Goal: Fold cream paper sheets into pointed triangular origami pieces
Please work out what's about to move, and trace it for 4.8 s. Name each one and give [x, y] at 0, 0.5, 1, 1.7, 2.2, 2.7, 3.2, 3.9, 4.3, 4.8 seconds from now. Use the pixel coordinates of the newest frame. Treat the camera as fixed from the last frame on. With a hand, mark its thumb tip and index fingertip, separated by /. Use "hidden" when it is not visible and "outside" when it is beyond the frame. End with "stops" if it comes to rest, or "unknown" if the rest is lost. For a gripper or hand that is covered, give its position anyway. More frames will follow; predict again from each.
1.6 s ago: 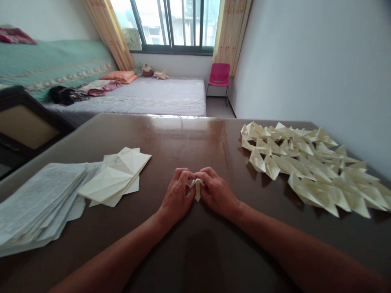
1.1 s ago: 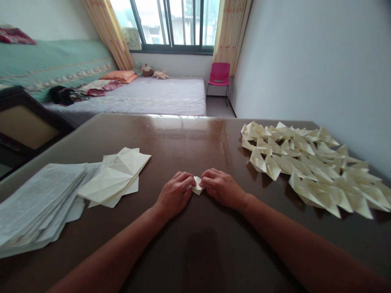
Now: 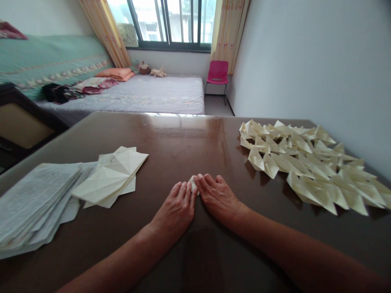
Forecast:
cream origami paper boat: [194, 184] [196, 185] [194, 185] [198, 186] [198, 186] [197, 186] [196, 168] [193, 173] [196, 178] [192, 172]
left hand: [190, 201]/[198, 188] [193, 200]/[199, 191] [192, 190]/[191, 182] [193, 180]/[194, 180] [193, 183]/[192, 185] [190, 179]/[189, 183] [180, 169]/[179, 168] [189, 174]/[185, 173] [194, 182]/[191, 177] [183, 177]/[183, 170]
right hand: [204, 191]/[192, 181] [201, 183]/[196, 175] [199, 189]/[196, 182] [199, 181]/[202, 184] [199, 183]/[196, 185] [201, 179]/[200, 181] [211, 162]/[211, 165] [204, 169]/[205, 166] [200, 179]/[201, 178] [206, 174]/[205, 172]

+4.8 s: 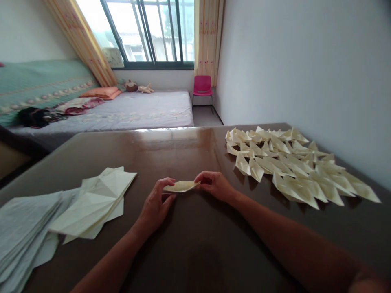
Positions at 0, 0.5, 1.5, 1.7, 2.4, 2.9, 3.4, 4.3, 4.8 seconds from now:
cream origami paper boat: [181, 186] [182, 174] hidden hidden hidden hidden hidden hidden hidden
creased cream paper sheet: [94, 200] [94, 200] [94, 200] [94, 200] [103, 196] [162, 184] [209, 203] stops
left hand: [173, 193]/[173, 186] [172, 191]/[171, 173] [163, 190]/[170, 180] [140, 188]/[134, 176] [120, 193]/[110, 189] [148, 180]/[150, 178] [196, 212]/[181, 177] [196, 211]/[195, 207] [180, 207]/[190, 208]
right hand: [196, 187]/[195, 185] [198, 174]/[196, 174] [218, 193]/[215, 187] [213, 204]/[209, 200] [216, 201]/[211, 199] [217, 196]/[213, 186] [219, 195]/[215, 188] [222, 209]/[215, 201] unknown

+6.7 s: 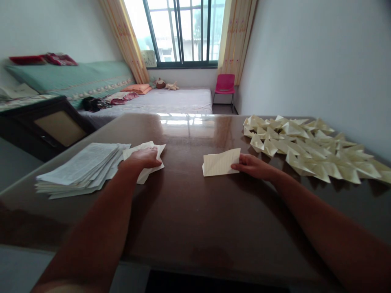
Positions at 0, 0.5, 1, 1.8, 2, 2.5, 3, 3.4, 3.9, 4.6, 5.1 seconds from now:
creased cream paper sheet: [221, 163] [220, 163] [220, 160] [213, 162] [213, 163] [213, 162] [214, 160] [216, 155] [216, 162] [218, 163] [222, 172]
left hand: [162, 164]/[157, 151] [161, 150]/[149, 138] unknown
right hand: [232, 167]/[224, 163] [232, 168]/[225, 164] [231, 165]/[227, 163] [226, 160]/[226, 151] [225, 161]/[224, 162] [225, 162]/[225, 163] [221, 171]/[217, 167] [230, 155]/[227, 156] [220, 176]/[215, 173] [234, 162]/[223, 151] [236, 158]/[229, 157]

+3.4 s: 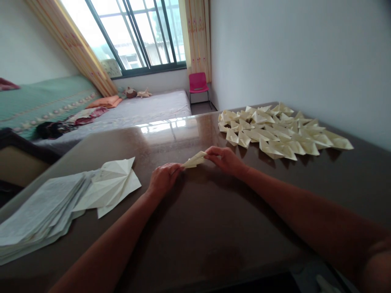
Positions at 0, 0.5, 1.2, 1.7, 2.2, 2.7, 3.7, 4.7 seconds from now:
creased cream paper sheet: [194, 160] [195, 168] [198, 168] [203, 176] [198, 170] stops
left hand: [181, 168]/[183, 167] [192, 180]/[195, 176] [189, 179]/[194, 171] [197, 186]/[200, 182] [192, 181]/[194, 172] [189, 173]/[188, 160] [194, 181]/[196, 175] [191, 184]/[187, 185]
right hand: [206, 157]/[205, 159] [200, 181]/[195, 179] [214, 163]/[201, 154] [215, 158]/[208, 158] [206, 173]/[205, 176] [204, 165]/[209, 167] [203, 167]/[201, 167] [216, 175]/[215, 177]

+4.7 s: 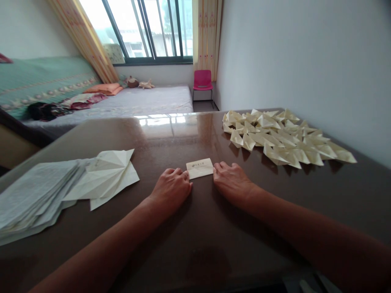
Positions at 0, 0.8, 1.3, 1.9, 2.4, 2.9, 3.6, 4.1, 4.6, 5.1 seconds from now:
creased cream paper sheet: [200, 168] [199, 163] [207, 162] [199, 166] [197, 164] [197, 164] [197, 163] [201, 165] [199, 164] [197, 165]
left hand: [192, 183]/[188, 183] [190, 175]/[191, 174] [188, 167]/[188, 163] [196, 178]/[198, 178] [188, 178]/[197, 178] [188, 177]/[194, 178] [192, 181]/[199, 177] [193, 180]/[199, 176] [182, 176]/[190, 170] [190, 179]/[195, 168]
right hand: [219, 176]/[216, 177] [210, 168]/[210, 165] [211, 155]/[209, 159] [206, 188]/[204, 176] [206, 170]/[211, 174] [206, 170]/[211, 171] [206, 174]/[203, 171] [219, 175]/[217, 176] [214, 168]/[212, 168] [212, 164]/[206, 164]

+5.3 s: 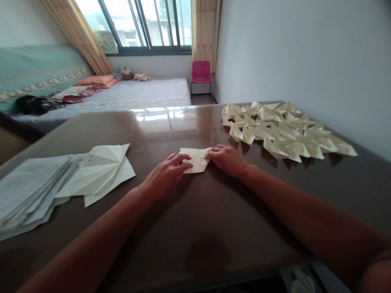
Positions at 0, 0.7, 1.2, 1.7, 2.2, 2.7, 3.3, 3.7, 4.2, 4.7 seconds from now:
creased cream paper sheet: [195, 160] [199, 164] [199, 163] [199, 163] [200, 163] [199, 164] [199, 164] [197, 165] [201, 173] [200, 176]
left hand: [184, 172]/[194, 169] [197, 171]/[189, 176] [196, 171]/[193, 165] [198, 173]/[195, 167] [198, 181]/[199, 171] [192, 181]/[194, 171] [193, 175]/[189, 172] [193, 173]/[192, 157] [192, 171]/[193, 173] [194, 176]/[194, 178]
right hand: [210, 158]/[205, 160] [208, 173]/[205, 174] [207, 178]/[203, 174] [207, 177]/[203, 178] [209, 178]/[203, 179] [211, 183]/[204, 178] [207, 159]/[205, 146] [203, 163]/[200, 146] [210, 167]/[206, 162] [216, 183]/[206, 184]

